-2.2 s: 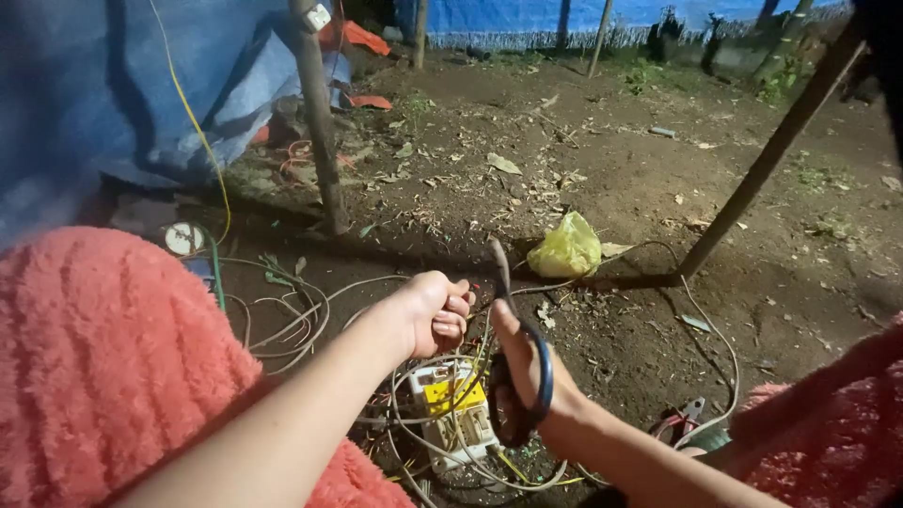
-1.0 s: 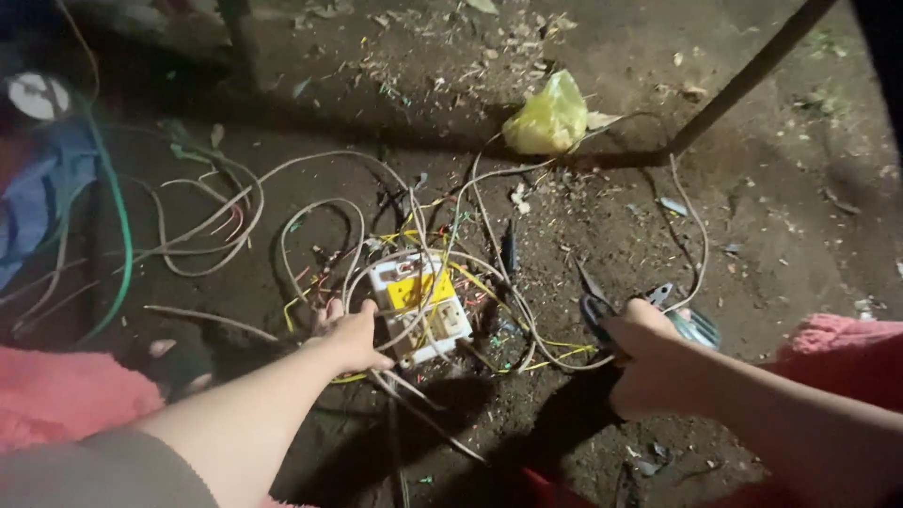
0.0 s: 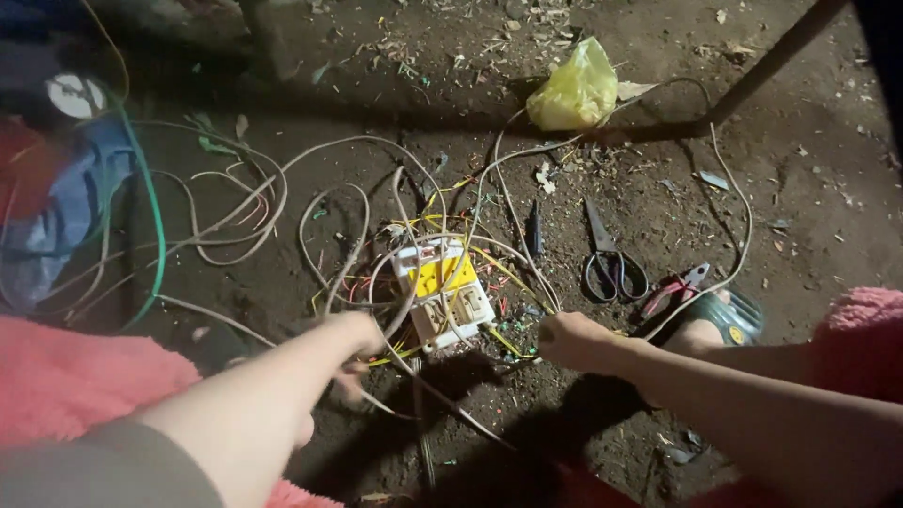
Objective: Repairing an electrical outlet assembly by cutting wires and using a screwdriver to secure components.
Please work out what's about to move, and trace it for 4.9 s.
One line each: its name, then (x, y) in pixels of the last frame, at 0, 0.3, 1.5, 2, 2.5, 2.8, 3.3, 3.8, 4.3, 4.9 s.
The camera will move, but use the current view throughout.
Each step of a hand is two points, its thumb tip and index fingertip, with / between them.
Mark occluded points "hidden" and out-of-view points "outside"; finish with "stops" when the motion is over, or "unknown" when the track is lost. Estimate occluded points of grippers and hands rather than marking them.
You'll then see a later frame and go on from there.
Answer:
white switchboard with yellow outlet: (443, 288) (443, 288) (434, 305) (429, 313) (442, 298) (492, 263) (476, 134) (441, 172) (413, 171) (277, 55)
black screwdriver: (535, 229) (535, 229) (535, 229) (535, 229) (535, 229) (535, 229) (535, 229) (535, 229) (516, 243) (544, 152)
tangled grey cable: (374, 303) (389, 302) (363, 289) (357, 292) (367, 269) (387, 268) (347, 340) stops
left hand: (368, 345)/(350, 340) (441, 358)/(417, 332) (434, 316)/(395, 290) (375, 311)/(384, 308) (376, 280)/(353, 273) (393, 252)/(384, 274) (464, 150)/(473, 168) (425, 174)/(428, 180) (378, 164)/(415, 147) (227, 65)/(276, 40)
right hand: (539, 352)/(541, 351) (512, 352)/(522, 350) (450, 359)/(427, 355) (454, 337)/(479, 323) (472, 289)/(486, 291) (528, 240)/(535, 261) (508, 162)/(512, 168) (564, 197)/(571, 204) (534, 237)/(550, 250) (561, 129)/(542, 140)

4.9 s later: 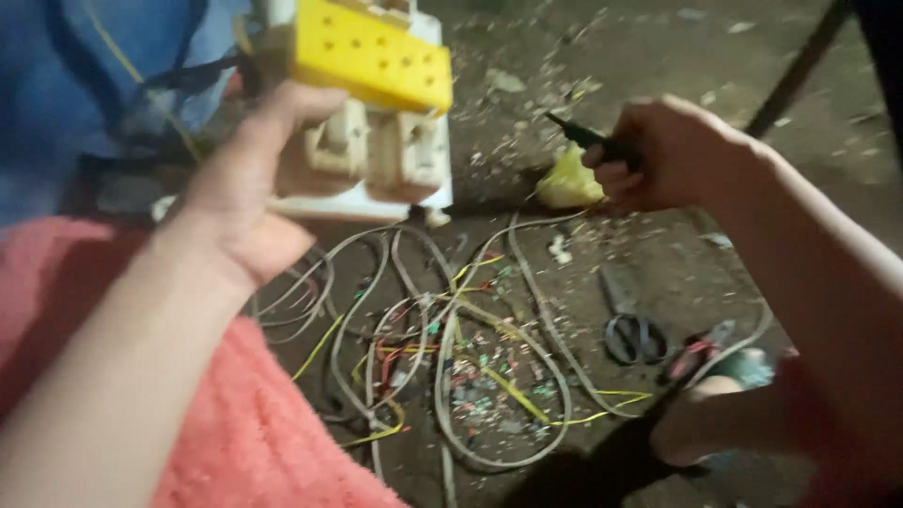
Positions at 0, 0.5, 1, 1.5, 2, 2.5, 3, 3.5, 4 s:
white switchboard with yellow outlet: (364, 92) (433, 81) (426, 76) (449, 147) (438, 166) (439, 147) (442, 96) (447, 127) (439, 165)
black screwdriver: (600, 144) (565, 169) (575, 137) hidden (536, 289) (527, 261) hidden hidden (541, 314)
left hand: (329, 104)/(358, 82) (366, 59)/outside (359, 89)/(394, 9) (421, 154)/(389, 198) (416, 164)/(388, 195) (425, 132)/(392, 180) (420, 104)/(409, 134) (405, 129)/(405, 153) (410, 153)/(403, 184)
right hand: (617, 136)/(598, 148) (578, 125)/(494, 191) (605, 74)/(516, 142) (589, 143)/(536, 206) (533, 218)/(514, 223) (548, 182)/(517, 146) (623, 104)/(599, 112) (586, 151)/(563, 169) (540, 232)/(506, 204)

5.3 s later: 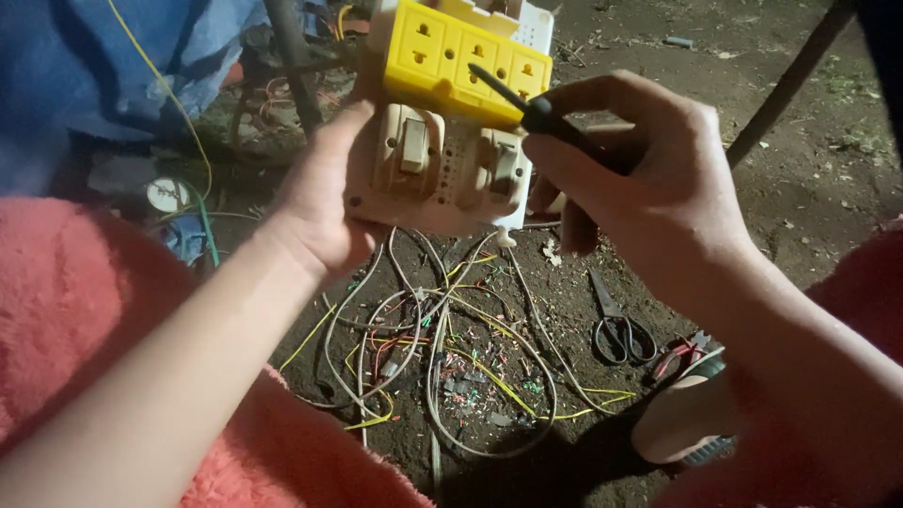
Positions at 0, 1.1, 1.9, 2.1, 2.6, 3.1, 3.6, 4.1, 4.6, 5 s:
white switchboard with yellow outlet: (454, 96) (454, 114) (425, 135) (430, 139) (438, 142) (444, 167) (462, 193) (457, 233) (437, 210) (435, 223)
black screwdriver: (547, 121) (543, 128) (537, 152) (538, 141) (525, 133) (559, 162) (559, 201) (542, 219) (517, 217) (522, 238)
left hand: (387, 107)/(436, 95) (388, 103)/(426, 112) (363, 113)/(398, 122) (375, 102)/(419, 112) (389, 101)/(435, 106) (411, 144)/(415, 187) (433, 190)/(435, 220) (455, 245)/(465, 248) (427, 241)/(436, 229) (415, 257)/(430, 242)
right hand: (535, 159)/(531, 114) (537, 151)/(530, 112) (535, 176)/(522, 132) (537, 163)/(521, 131) (550, 152)/(526, 127) (572, 186)/(537, 137) (576, 179)/(546, 223) (568, 216)/(532, 227) (534, 243)/(496, 228) (519, 265)/(488, 231)

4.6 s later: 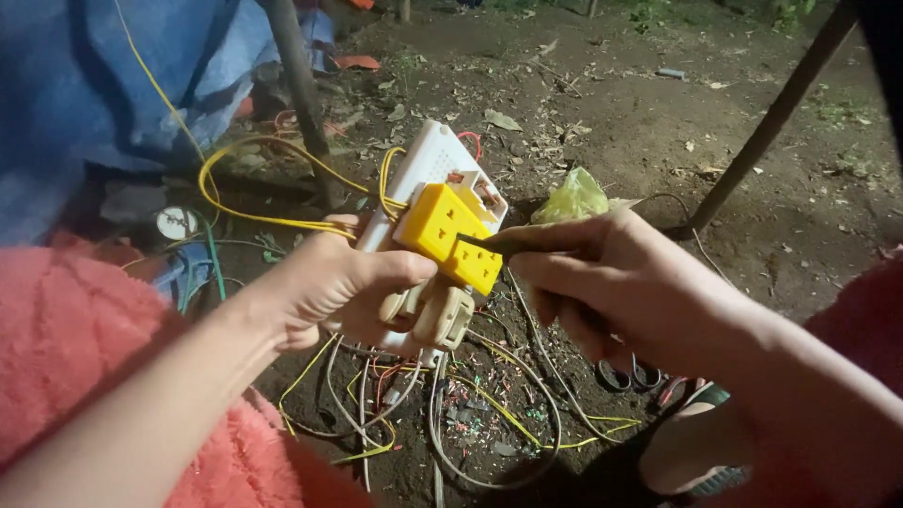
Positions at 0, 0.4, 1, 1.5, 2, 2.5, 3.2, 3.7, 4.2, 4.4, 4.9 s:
white switchboard with yellow outlet: (430, 240) (429, 253) (428, 269) (438, 238) (435, 245) (435, 256) (424, 231) (410, 184) (418, 185) (423, 193) (433, 216)
black screwdriver: (508, 247) (513, 267) (505, 290) (520, 265) (523, 276) (507, 278) (513, 230) (531, 212) (533, 216) (533, 221) (546, 253)
left hand: (421, 271)/(430, 258) (410, 287)/(425, 271) (413, 303)/(418, 276) (418, 281)/(412, 241) (419, 286)/(419, 257) (425, 290)/(430, 269) (413, 238)/(416, 241) (389, 208)/(434, 169) (395, 213)/(410, 189) (401, 221)/(414, 192) (412, 261)/(423, 252)
right hand: (525, 273)/(488, 257) (511, 294)/(480, 260) (525, 313)/(467, 279) (542, 256)/(484, 279) (527, 263)/(530, 299) (510, 306)/(480, 282) (537, 231)/(488, 207) (534, 237)/(512, 211) (535, 238)/(513, 214) (535, 245)/(511, 212) (562, 240)/(535, 269)

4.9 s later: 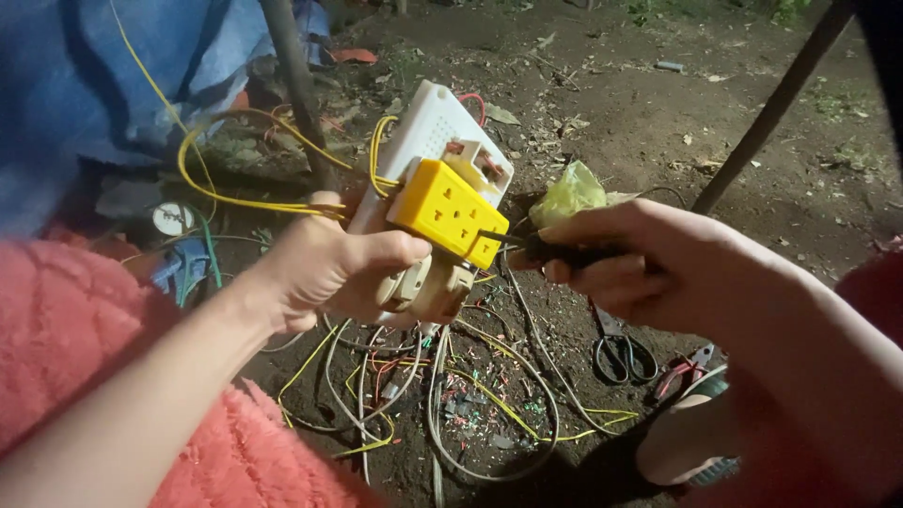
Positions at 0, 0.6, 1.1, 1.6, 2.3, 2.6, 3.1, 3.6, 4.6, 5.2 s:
white switchboard with yellow outlet: (432, 212) (426, 230) (425, 246) (418, 266) (431, 208) (432, 237) (432, 247) (435, 277) (437, 239) (435, 264)
black screwdriver: (545, 248) (537, 275) (517, 282) (503, 299) (526, 241) (526, 274) (522, 284) (510, 320) (526, 282) (501, 294)
left hand: (411, 257)/(421, 248) (406, 266)/(409, 270) (409, 280)/(413, 257) (406, 284)/(408, 273) (416, 246)/(428, 227) (412, 273)/(419, 269) (412, 282)/(415, 283) (416, 309)/(407, 282) (419, 275)/(424, 267) (421, 291)/(410, 265)
right hand: (560, 235)/(534, 264) (523, 261)/(522, 299) (512, 304)/(493, 286) (518, 309)/(483, 289) (546, 229)/(546, 225) (537, 264)/(510, 272) (523, 280)/(494, 277) (511, 339)/(485, 319) (519, 273)/(497, 286) (523, 295)/(513, 297)

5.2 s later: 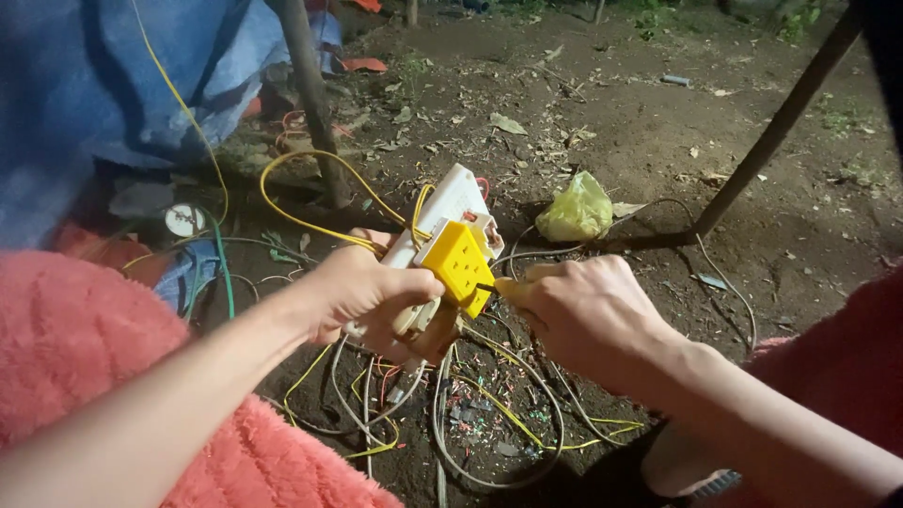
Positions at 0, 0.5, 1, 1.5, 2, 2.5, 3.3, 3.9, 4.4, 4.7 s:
white switchboard with yellow outlet: (443, 265) (417, 216) (472, 188) (468, 164) (484, 131) (474, 127) (402, 130) (393, 118) (405, 131) (432, 154)
black screwdriver: (508, 296) (590, 171) (582, 228) (586, 232) (565, 269) (539, 282) (557, 244) (496, 206) (493, 205) (485, 218)
left hand: (429, 291)/(418, 265) (399, 201)/(412, 193) (449, 192)/(482, 165) (381, 137)/(428, 69) (542, 245)/(546, 175) (552, 210)/(532, 162) (335, 89)/(354, 95) (336, 100)/(355, 97) (370, 84)/(381, 86) (419, 108)/(425, 107)
right hand: (530, 299)/(520, 300) (572, 193)/(568, 151) (575, 176)/(557, 197) (588, 158)/(549, 182) (571, 181)/(550, 197) (539, 209)/(522, 215) (554, 203)/(536, 205) (478, 233)/(478, 164) (505, 201)/(465, 199) (497, 208)/(453, 236)

